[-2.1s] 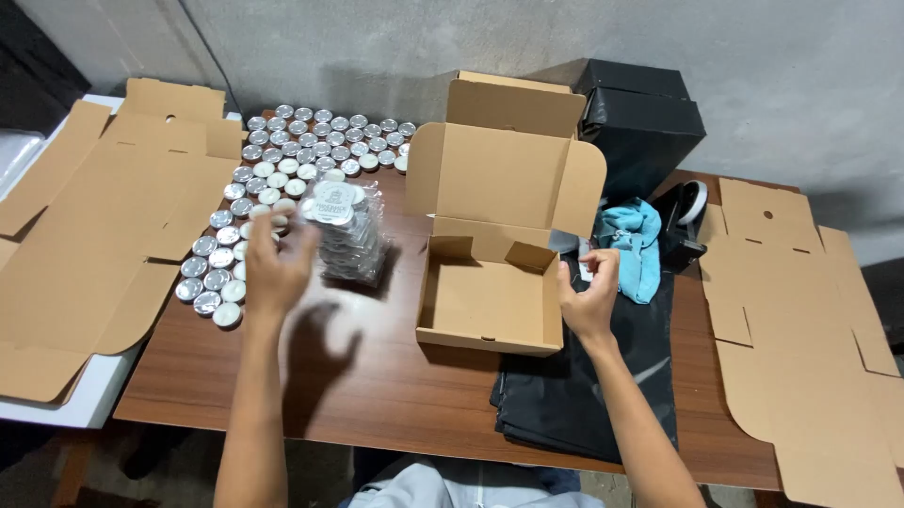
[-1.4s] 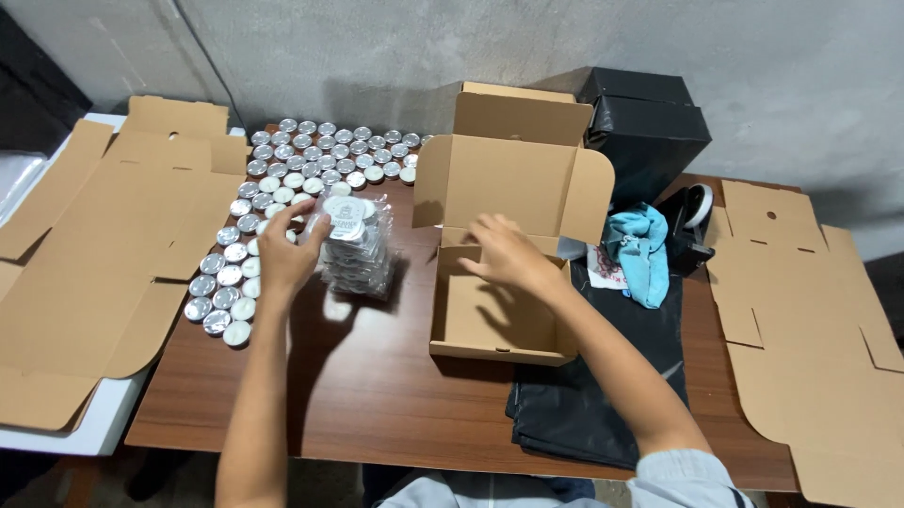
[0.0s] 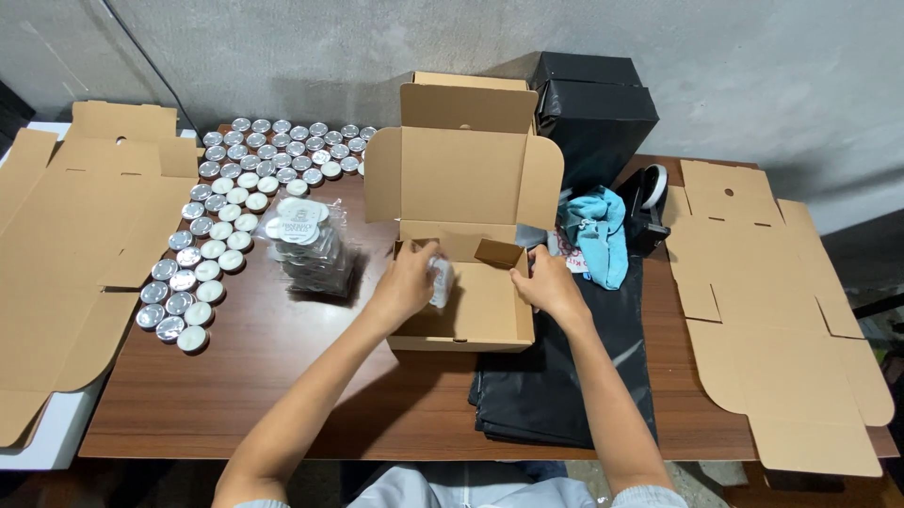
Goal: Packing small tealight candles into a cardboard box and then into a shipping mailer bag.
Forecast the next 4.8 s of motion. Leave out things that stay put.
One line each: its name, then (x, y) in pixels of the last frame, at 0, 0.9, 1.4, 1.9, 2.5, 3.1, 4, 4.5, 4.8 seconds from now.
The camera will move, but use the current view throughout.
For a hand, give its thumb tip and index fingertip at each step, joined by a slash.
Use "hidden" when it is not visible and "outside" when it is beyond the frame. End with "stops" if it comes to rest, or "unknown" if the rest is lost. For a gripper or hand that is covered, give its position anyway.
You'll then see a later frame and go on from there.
clear bag of tealights: (298, 222) (298, 222) (300, 220) (299, 219) (344, 217) (483, 286) stops
left hand: (431, 273)/(437, 258) (429, 287)/(435, 254) (299, 221)/(277, 199) (301, 223)/(263, 214) (343, 216)/(322, 192) (478, 295)/(476, 256) (487, 303)/(492, 274) (333, 271)/(303, 197) (315, 280)/(299, 213)
right hand: (509, 275)/(527, 264) (510, 266)/(522, 241) (510, 258)/(520, 246) (508, 260)/(521, 248) (507, 260)/(521, 248) (517, 259)/(524, 249) (513, 259)/(519, 252) stops

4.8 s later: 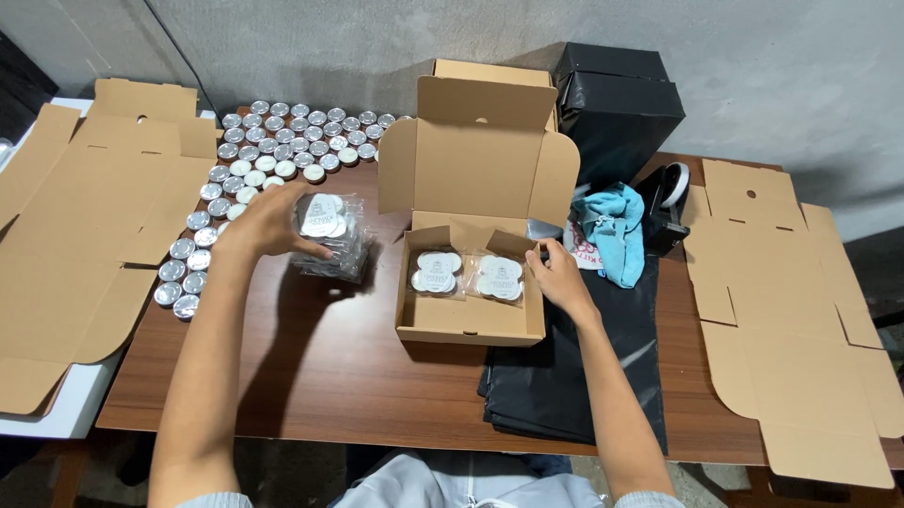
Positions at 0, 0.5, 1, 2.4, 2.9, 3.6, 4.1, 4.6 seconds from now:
clear bag of tealights: (323, 216) (324, 217) (460, 262) (446, 270) (441, 269) (439, 271) (439, 271) hidden
clear bag of tealights: hidden hidden (324, 228) (324, 228) (324, 228) (324, 232) (416, 244) (443, 266)
left hand: (330, 263)/(315, 195) (330, 259)/(318, 196) (450, 302)/(456, 232) (432, 296)/(433, 256) (429, 272)/(438, 242) (319, 271)/(308, 215) (415, 279)/(406, 219) (432, 290)/(441, 256)
right hand: (528, 254)/(532, 246) (529, 253)/(532, 247) (528, 253)/(533, 248) (507, 275)/(540, 240) (506, 276)/(535, 243) (509, 267)/(537, 241) stops

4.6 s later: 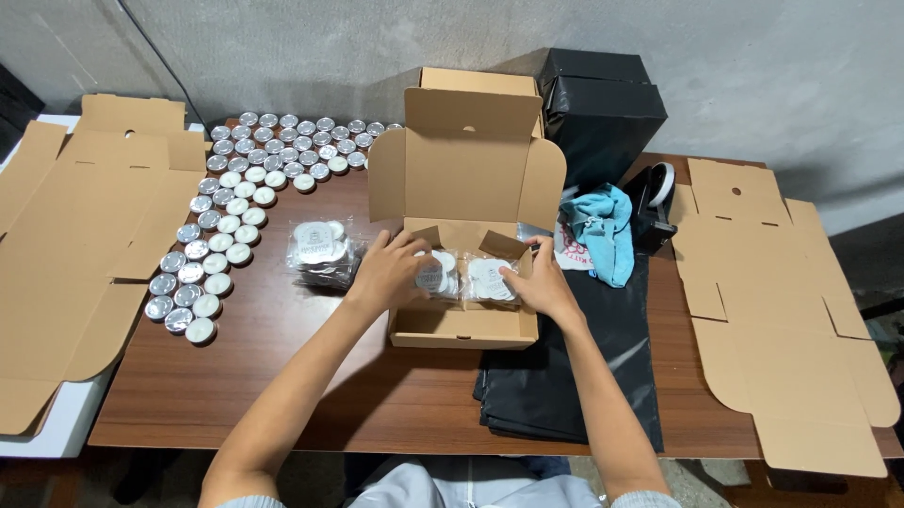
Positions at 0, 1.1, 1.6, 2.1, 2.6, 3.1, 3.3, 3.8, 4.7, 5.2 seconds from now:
clear bag of tealights: (318, 243) (324, 237) (494, 273) stops
clear bag of tealights: hidden hidden (322, 252) (322, 252) (327, 254) (404, 244) (493, 269) (502, 270) (502, 268) (493, 269)
left hand: (425, 297)/(433, 263) (319, 272)/(307, 221) (479, 302)/(484, 250) (438, 260)/(445, 224) (319, 288)/(314, 228) (398, 281)/(389, 221) (475, 297)/(473, 241) (478, 300)/(484, 249) (483, 305)/(483, 239) (312, 298)/(306, 233)
right hand: (499, 273)/(529, 245) (499, 270)/(527, 244) (519, 249)/(527, 245) (506, 277)/(531, 246) (504, 267)/(529, 246) (523, 248)/(528, 246) (526, 245)/(530, 245) (505, 269)/(529, 245) stops

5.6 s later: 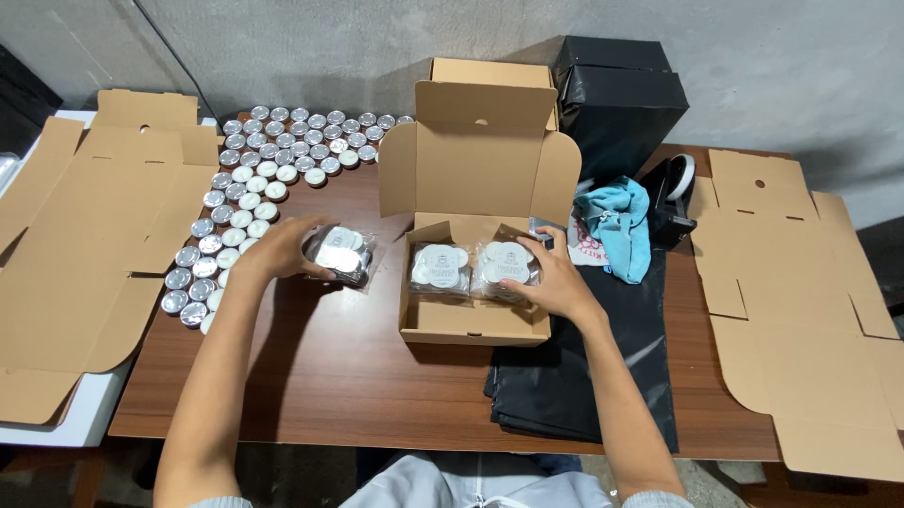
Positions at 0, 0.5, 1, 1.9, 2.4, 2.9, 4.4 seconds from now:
clear bag of tealights: (504, 264) (505, 264) (507, 266) (502, 315) stops
clear bag of tealights: (340, 251) (395, 234) (448, 253) (447, 313) (442, 309) stops
left hand: (340, 282)/(333, 221) (400, 268)/(389, 210) (447, 281)/(442, 233) (450, 330)/(439, 305) (457, 325)/(429, 332) (461, 367)/(436, 332) (333, 283)/(332, 227)
right hand: (502, 285)/(519, 243) (500, 289)/(520, 240) (502, 293)/(520, 247) (503, 332)/(517, 303) (524, 332)/(530, 318) (519, 327)/(513, 326) (538, 266)/(539, 252)

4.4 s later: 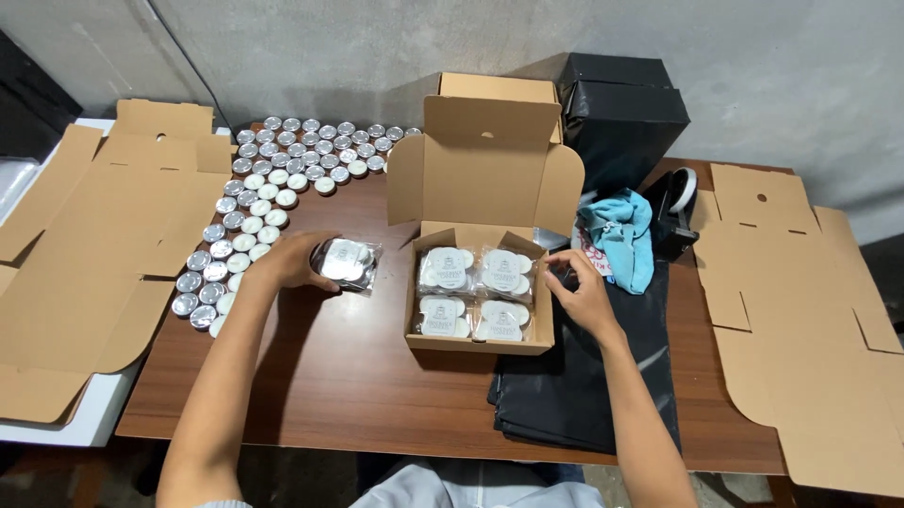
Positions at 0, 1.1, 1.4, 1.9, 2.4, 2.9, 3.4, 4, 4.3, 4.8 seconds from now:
clear bag of tealights: (346, 261) (507, 316) stops
clear bag of tealights: hidden (351, 266) (351, 266) (351, 266) (351, 266) (359, 266) (356, 267) (449, 312) stops
left hand: (339, 288)/(339, 234) (499, 341)/(494, 318) (500, 325)/(500, 328) (448, 289)/(461, 267) (432, 294)/(437, 255) (367, 264)/(364, 227) (351, 295)/(340, 250) (448, 333)/(451, 305) (444, 312)/(447, 301) (424, 257)/(419, 240)
right hand: (542, 274)/(543, 261) (533, 279)/(535, 269) (516, 296)/(517, 277) (514, 292)/(515, 271) (513, 292)/(515, 269) (532, 274)/(538, 259) (542, 272)/(550, 255) (541, 274)/(547, 258) (514, 284)/(512, 279) (475, 280)/(479, 275)

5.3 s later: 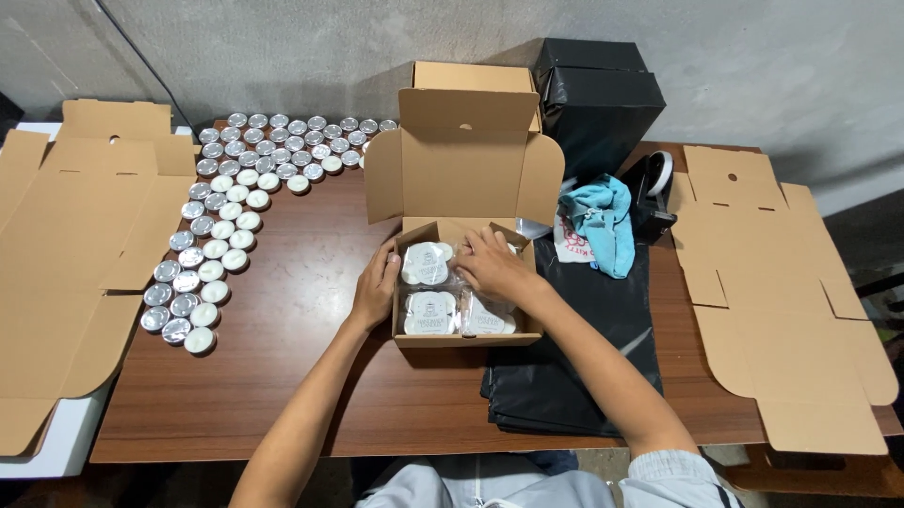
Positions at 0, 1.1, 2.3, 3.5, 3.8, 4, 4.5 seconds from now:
brown cardboard box with hinged lid: (466, 244) (466, 246) (466, 245) (466, 254) (470, 264) (468, 279) (469, 296)
left hand: (395, 255)/(401, 239) (393, 257)/(401, 240) (398, 241)/(410, 236) (401, 244)/(391, 229) (372, 255)/(406, 239) (388, 247)/(395, 256) (397, 252)/(409, 241)
right hand: (456, 272)/(460, 269) (476, 272)/(469, 265) (531, 229)/(557, 222) (562, 240)/(544, 251) (543, 233)/(525, 252) (535, 241)/(522, 260) (527, 249)/(517, 248)

